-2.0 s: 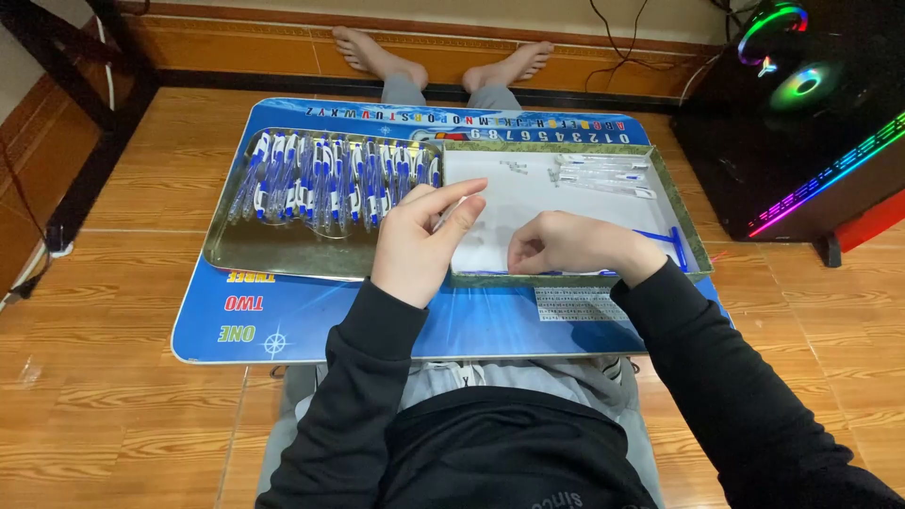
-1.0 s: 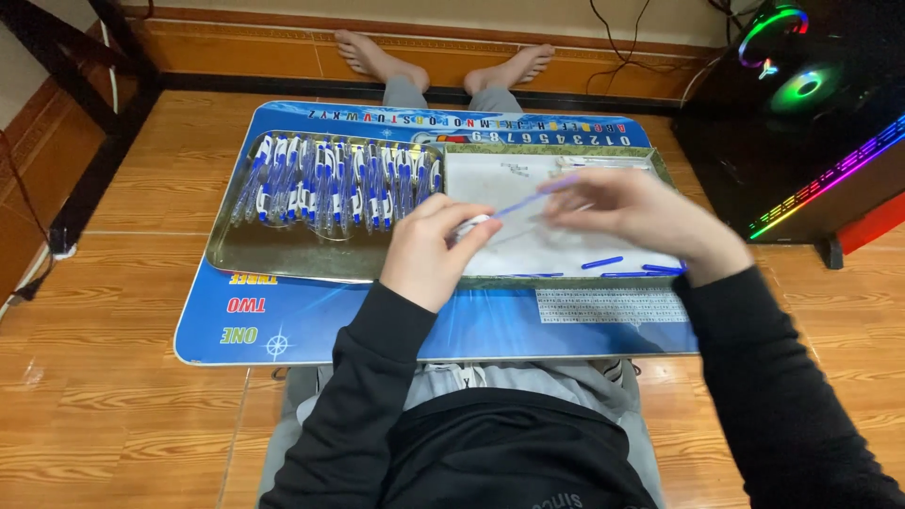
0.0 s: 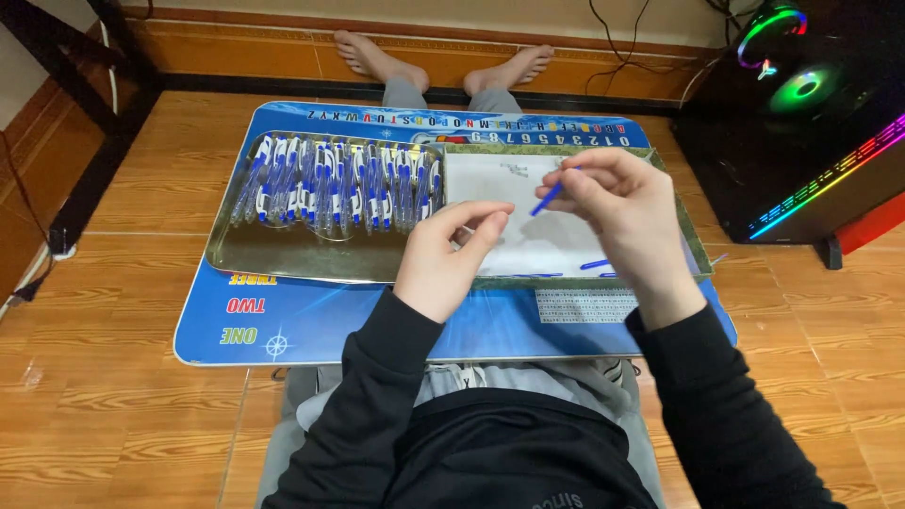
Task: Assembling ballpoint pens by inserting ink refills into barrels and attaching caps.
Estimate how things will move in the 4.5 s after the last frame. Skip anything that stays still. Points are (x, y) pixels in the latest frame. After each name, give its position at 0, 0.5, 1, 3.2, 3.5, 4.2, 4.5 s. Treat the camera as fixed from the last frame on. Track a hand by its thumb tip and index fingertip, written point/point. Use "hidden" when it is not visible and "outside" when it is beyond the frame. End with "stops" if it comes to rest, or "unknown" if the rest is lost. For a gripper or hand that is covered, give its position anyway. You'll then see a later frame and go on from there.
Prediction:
clear pen barrel with white clip: (464, 232) (470, 243) (473, 241) (418, 226) (348, 179) (266, 173) hidden
clear pen barrel with white clip: hidden hidden hidden (619, 181) (619, 181) (619, 181) (584, 181)
blue plastic pen plunger: (546, 199) (522, 210) (532, 213) hidden (351, 128) hidden hidden
left hand: (503, 217)/(511, 208) (511, 229)/(513, 221) (511, 228)/(514, 223) (419, 181)/(414, 148) (345, 144)/(334, 124) (310, 156)/(307, 157) (424, 193)/(435, 182)
right hand: (569, 176)/(565, 160) (543, 187)/(543, 176) (549, 187)/(546, 174) unknown

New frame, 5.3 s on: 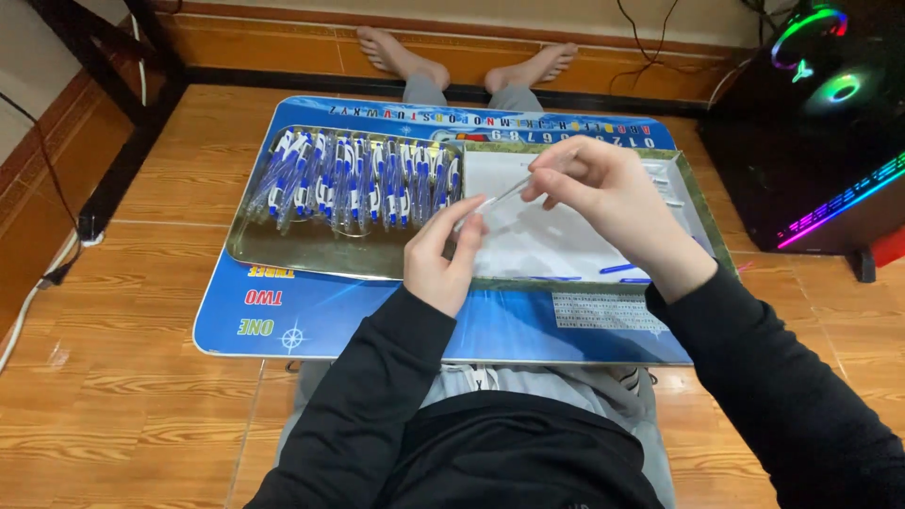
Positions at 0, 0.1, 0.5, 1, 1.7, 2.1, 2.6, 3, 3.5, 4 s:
clear pen barrel with white clip: (493, 202) (485, 202) (472, 214) (459, 223) (460, 227) (451, 217) (398, 209) (461, 222) stops
left hand: (479, 220)/(484, 196) (471, 220)/(476, 200) (467, 218)/(471, 207) (456, 217)/(463, 210) (454, 220)/(459, 215) (441, 212)/(448, 203) (415, 188)/(428, 182) (480, 216)/(483, 200) (487, 201)/(499, 197) (491, 205)/(501, 197)
right hand: (539, 179)/(528, 170) (530, 178)/(516, 173) (515, 213)/(515, 174) (529, 189)/(535, 179) (507, 169)/(503, 172) (480, 168)/(470, 165) (498, 169)/(491, 158) (511, 164)/(504, 138) (505, 192)/(496, 144) (501, 188)/(496, 131)

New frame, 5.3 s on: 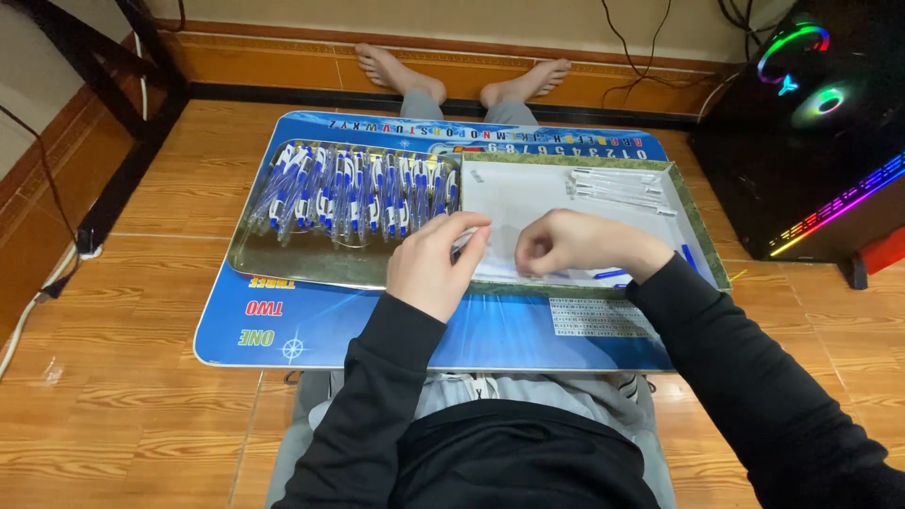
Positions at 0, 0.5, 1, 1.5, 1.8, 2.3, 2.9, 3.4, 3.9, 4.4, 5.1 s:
clear pen barrel with white clip: (462, 243) (478, 252) (480, 254) (471, 242) (479, 247) (482, 251) (482, 255) (492, 259) (498, 262) (503, 262) (471, 235)
thin blue ink refill: (534, 276) (549, 237) (546, 229) hidden hidden hidden hidden hidden hidden hidden hidden
blue plastic pen plunger: hidden (668, 281) (668, 281) (668, 281) (667, 281) (665, 281) (560, 218) (552, 226) (556, 238) (549, 239) (484, 201)
left hand: (485, 233)/(487, 227) (503, 244)/(506, 241) (504, 248)/(508, 244) (494, 241)/(492, 232) (503, 245)/(500, 235) (507, 249)/(505, 238) (519, 249)/(526, 239) (525, 253)/(538, 254) (530, 255)/(542, 254) (530, 256)/(540, 254) (474, 227)/(473, 210)
right hand: (532, 269)/(527, 267) (574, 233)/(569, 233) (563, 223)/(555, 225) (621, 266)/(614, 253) (682, 287)/(668, 282) (666, 282)/(665, 283) (576, 221)/(577, 197) (565, 229)/(562, 205) (564, 241)/(563, 216) (548, 234)/(554, 206) (566, 232)/(550, 226)

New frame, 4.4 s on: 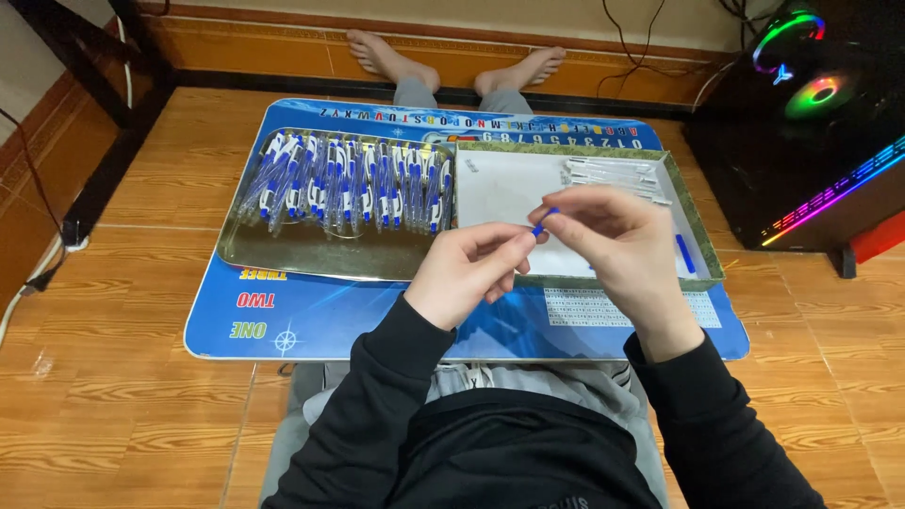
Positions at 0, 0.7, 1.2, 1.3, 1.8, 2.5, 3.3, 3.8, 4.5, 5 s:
clear pen barrel with white clip: (498, 246) (465, 219) (434, 173) (427, 169) (403, 194) hidden hidden hidden hidden hidden
clear pen barrel with white clip: hidden (640, 188) (640, 188) (640, 188) (640, 188) (621, 193) (459, 181) (448, 182) (437, 185) (415, 228)
blue plastic pen plunger: (544, 222) (478, 183) (438, 119) (430, 107) hidden hidden hidden hidden hidden hidden
left hand: (526, 240)/(536, 238) (468, 211)/(467, 194) (438, 181)/(428, 167) (435, 160)/(420, 148) (412, 200)/(411, 177) (451, 209)/(462, 197) (428, 197)/(440, 185) (419, 199)/(432, 189) (423, 203)/(426, 191) (386, 171)/(430, 183)
right hand: (543, 218)/(549, 188) (562, 215)/(546, 210) (564, 221)/(547, 226) (566, 221)/(551, 227) (565, 226)/(553, 233) (620, 206)/(621, 194) (492, 190)/(487, 170) (478, 173)/(470, 161) (463, 173)/(466, 169) (497, 166)/(501, 163)

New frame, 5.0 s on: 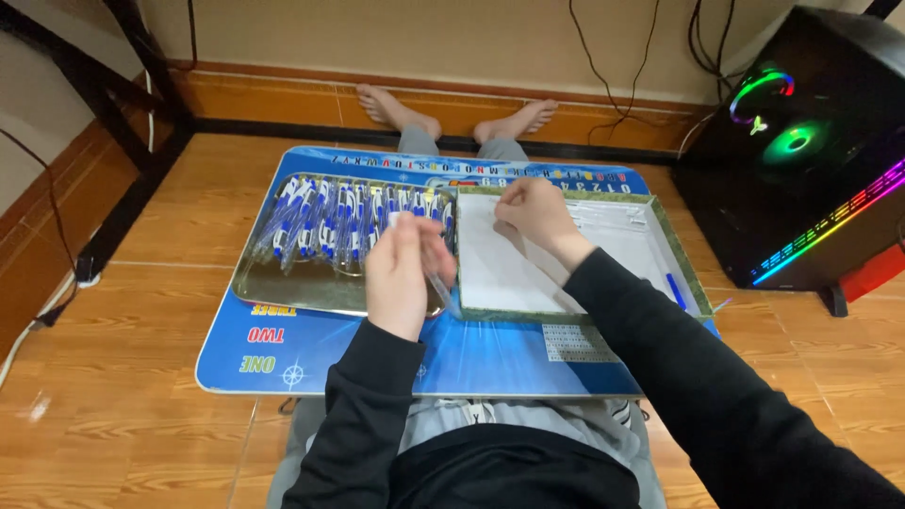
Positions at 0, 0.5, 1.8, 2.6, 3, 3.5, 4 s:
clear pen barrel with white clip: (428, 269) (473, 257) (469, 274) (503, 292) (478, 275) (485, 282) (486, 286)
thin blue ink refill: hidden hidden (509, 269) (542, 274) hidden hidden hidden
left hand: (403, 218)/(442, 228) (494, 245)/(503, 245) (491, 264)/(493, 261) (521, 289)/(526, 282) (502, 270)/(504, 262) (508, 276)/(510, 267) (510, 280)/(511, 271)
right hand: (500, 213)/(503, 209) (516, 247)/(507, 236) (538, 275)/(529, 276) (553, 272)/(527, 255) (637, 287)/(643, 295) (647, 285)/(652, 293) (653, 298)/(648, 290)

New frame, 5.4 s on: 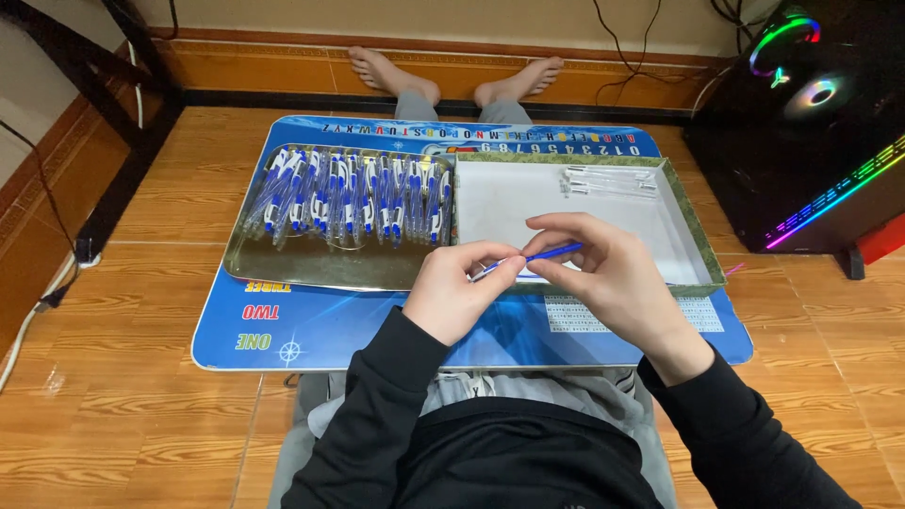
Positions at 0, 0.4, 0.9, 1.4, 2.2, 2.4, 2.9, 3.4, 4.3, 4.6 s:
clear pen barrel with white clip: (486, 270) (487, 272) (486, 272) (501, 250) (338, 200) (297, 161) (284, 201) (281, 202) hidden hidden
blue plastic pen plunger: (554, 252) (546, 238) (540, 247) (519, 233) (324, 128) (266, 106) hidden hidden hidden hidden
left hand: (518, 260)/(521, 256) (521, 260)/(524, 253) (525, 266)/(524, 256) (523, 253)/(517, 236) (339, 145)/(335, 131) (292, 124)/(279, 111) (315, 204)/(313, 194) (309, 200)/(307, 190) (341, 198)/(338, 189) (462, 246)/(475, 237)
right hand: (533, 271)/(529, 222) (554, 239)/(552, 216) (549, 247)/(549, 229) (547, 255)/(530, 215) (558, 246)/(542, 238) (555, 247)/(541, 240) (552, 250)/(538, 247) (587, 219)/(574, 211) (612, 206)/(607, 198) (603, 204)/(605, 194)

